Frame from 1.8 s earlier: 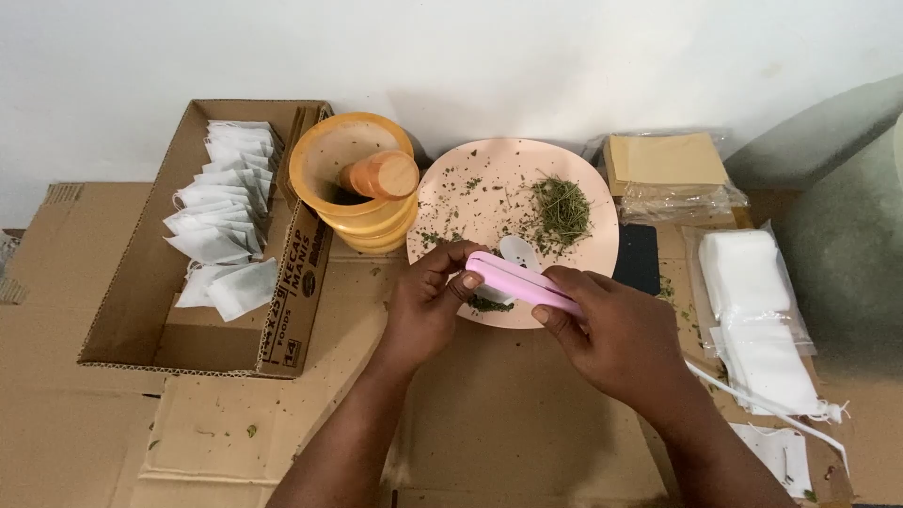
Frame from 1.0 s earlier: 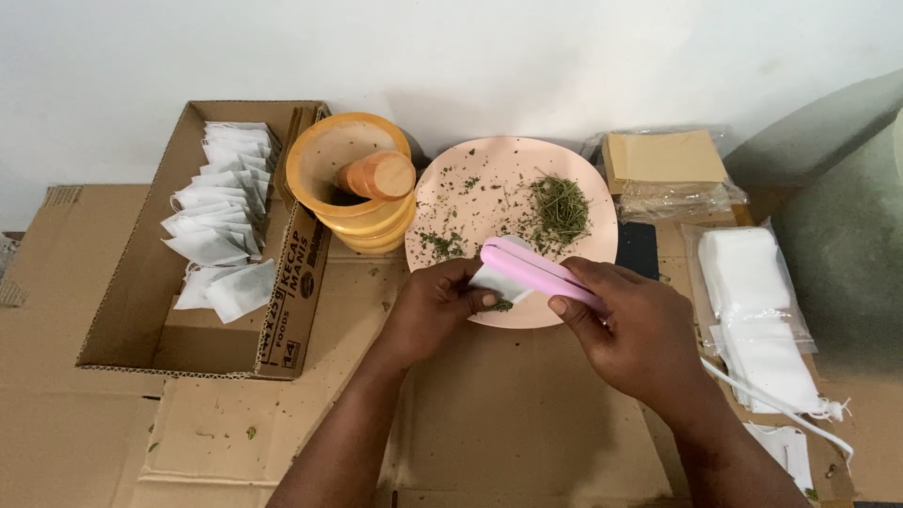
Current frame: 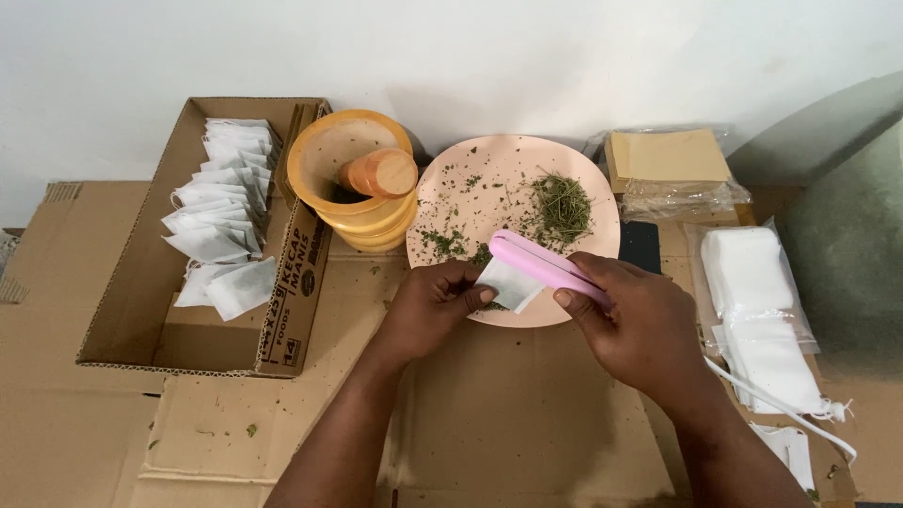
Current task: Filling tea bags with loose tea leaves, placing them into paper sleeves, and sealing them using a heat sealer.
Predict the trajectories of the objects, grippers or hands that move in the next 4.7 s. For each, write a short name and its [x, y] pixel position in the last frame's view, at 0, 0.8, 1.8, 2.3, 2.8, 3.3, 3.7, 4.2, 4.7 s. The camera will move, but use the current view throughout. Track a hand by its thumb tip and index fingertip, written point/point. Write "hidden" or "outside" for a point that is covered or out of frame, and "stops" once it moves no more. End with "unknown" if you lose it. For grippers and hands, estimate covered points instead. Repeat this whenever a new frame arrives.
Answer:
pink heat sealer: [562, 274] [561, 275] [562, 276] [562, 276] [561, 276] [561, 276] [560, 276] [560, 277] [679, 216]
right hand: [567, 287]/[569, 257] [568, 287]/[571, 257] [568, 285]/[571, 256] [570, 288]/[572, 256] [567, 286]/[571, 255] [568, 286]/[571, 255] [569, 288]/[570, 258] [569, 285]/[572, 257] [674, 237]/[682, 225]

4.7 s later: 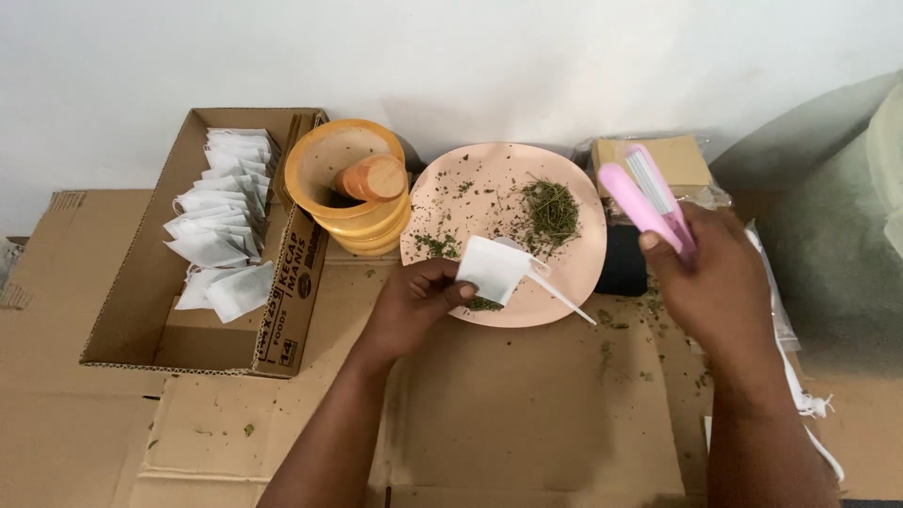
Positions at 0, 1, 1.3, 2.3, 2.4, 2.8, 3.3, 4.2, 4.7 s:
pink heat sealer: [660, 219] [681, 284] [684, 292] [670, 281] [669, 280] stops
white filled tea bag: [492, 270] [447, 313] stops
tan paper sleeve: [673, 161] [673, 161] [673, 161] [673, 161] [673, 161] [673, 161] [654, 155] [526, 162] [493, 244]
left hand: [473, 289]/[479, 282] [425, 332]/[436, 315] [424, 321]/[423, 318] [404, 296]/[403, 288] [401, 294]/[400, 286] [398, 296]/[399, 290] [396, 297]/[399, 293] [396, 292]/[397, 288] [418, 301]/[426, 277]
right hand: [652, 237]/[661, 226] [656, 261]/[684, 278] [675, 251]/[687, 242] [618, 217]/[632, 196] [600, 204]/[619, 179] [583, 186]/[616, 171] [602, 183]/[607, 172] [535, 176]/[525, 174] [509, 292]/[504, 295]

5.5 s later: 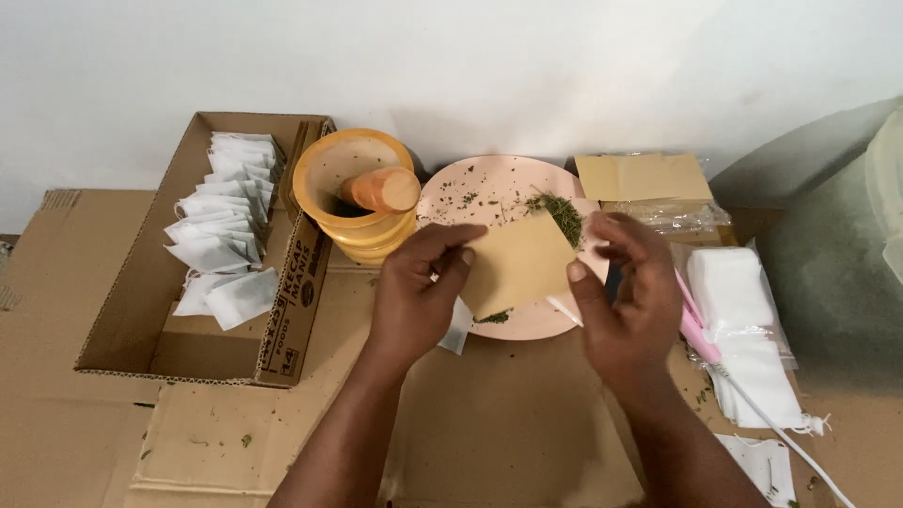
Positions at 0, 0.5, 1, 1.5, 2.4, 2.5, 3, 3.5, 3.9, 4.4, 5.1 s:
tan paper sleeve: [516, 264] [515, 267] [523, 267] [513, 284] [509, 295] [509, 292] [507, 294] [507, 302] [510, 317] stops
left hand: [469, 249]/[482, 225] [467, 246]/[483, 225] [509, 277]/[508, 234] [516, 294]/[509, 250] [515, 289]/[507, 261] [517, 300]/[511, 257] [509, 291]/[514, 255] [509, 291]/[513, 256] [509, 287]/[521, 262] [505, 277]/[526, 262] [510, 280]/[533, 269]
right hand: [581, 264]/[606, 221] [561, 278]/[575, 244] [548, 280]/[564, 253] [528, 298]/[542, 266] [535, 301]/[540, 271] [535, 301]/[541, 266] [532, 304]/[540, 272] [529, 304]/[534, 275] [545, 311]/[531, 295] [527, 320]/[517, 308] [527, 320]/[518, 309]

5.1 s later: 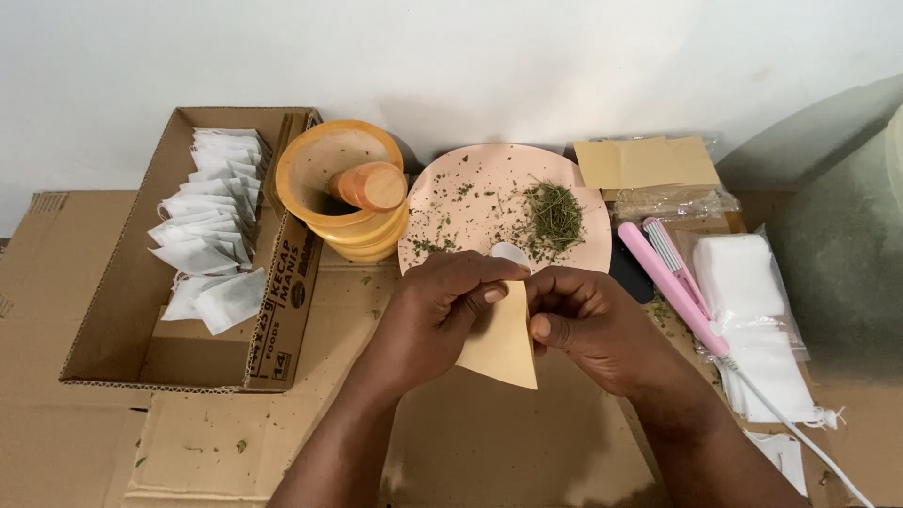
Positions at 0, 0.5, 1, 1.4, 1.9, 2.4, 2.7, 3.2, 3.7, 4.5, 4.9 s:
tan paper sleeve: [498, 336] [494, 322] [495, 310] [497, 310] [504, 301] [532, 257] [532, 265] [534, 265] [531, 269] [535, 259] [526, 285]
left hand: [502, 282]/[527, 269] [495, 278]/[511, 259] [488, 272]/[502, 250] [492, 275]/[506, 256] [495, 274]/[502, 249] [495, 275]/[484, 195] [474, 277]/[477, 215] [498, 301]/[488, 212] [485, 300]/[493, 215] [475, 264]/[469, 207] [486, 309]/[524, 225]
right hand: [523, 321]/[514, 309] [530, 313]/[534, 289] [528, 311]/[524, 297] [516, 326]/[505, 324] [521, 310]/[510, 324] [586, 252]/[557, 252] [566, 267]/[539, 263] [585, 264]/[546, 236] [566, 275]/[526, 268] [567, 255]/[541, 275] [529, 299]/[553, 333]

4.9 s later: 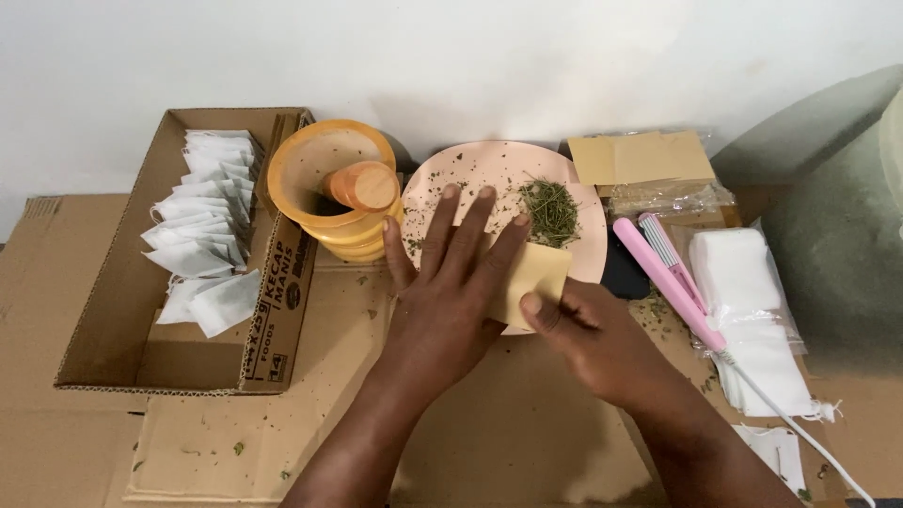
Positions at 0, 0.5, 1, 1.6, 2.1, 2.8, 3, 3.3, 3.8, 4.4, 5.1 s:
white filled tea bag: [452, 336] [452, 336] [452, 336] [452, 336] [452, 336] [452, 336] [452, 336] [447, 349] [475, 345] [585, 278] [554, 285]
tan paper sleeve: [522, 282] [507, 290] [512, 298] [511, 302] [492, 287] [466, 278] stops
left hand: [482, 307]/[520, 223] [504, 328]/[508, 238] [502, 314]/[517, 245] [514, 321]/[522, 256] [486, 311]/[499, 240] [456, 305]/[476, 232] [467, 306]/[478, 234] [455, 310]/[477, 234] [475, 306]/[478, 233] [491, 303]/[483, 234] [480, 312]/[490, 233]
right hand: [525, 296]/[550, 330] [556, 293]/[533, 328] [538, 304]/[515, 315] [529, 313]/[524, 325] [521, 305]/[506, 291] [499, 293]/[491, 271] [470, 330]/[464, 294] [468, 332]/[458, 302] [490, 323]/[479, 306] [609, 268]/[593, 256] [564, 264]/[550, 254]

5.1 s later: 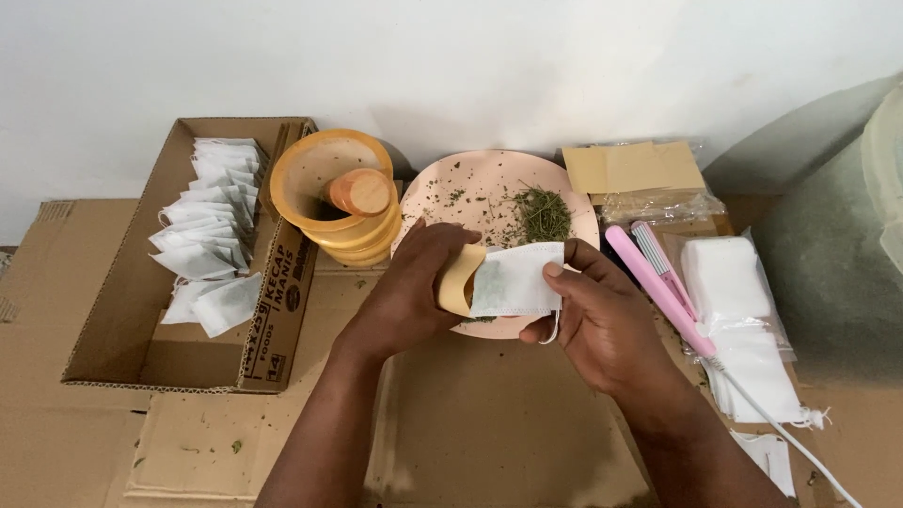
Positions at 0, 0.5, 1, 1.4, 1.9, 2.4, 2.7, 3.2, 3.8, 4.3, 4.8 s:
tan paper sleeve: [457, 279] [459, 286] [460, 290] [466, 293] [467, 295] stops
left hand: [470, 315]/[479, 238] [458, 325]/[480, 238] [451, 326]/[482, 246] [453, 328]/[486, 248] [452, 332]/[484, 245] [453, 330]/[482, 247] [474, 334]/[485, 244] [460, 332]/[484, 251] stops
right hand: [549, 267]/[536, 258] [544, 268]/[542, 259] [526, 275]/[527, 264] [506, 297]/[520, 275] [500, 295]/[518, 271] [500, 295]/[524, 270] [503, 297]/[523, 269] [499, 291]/[523, 267] [505, 297]/[524, 273] [497, 292]/[518, 271] [502, 280]/[520, 269]

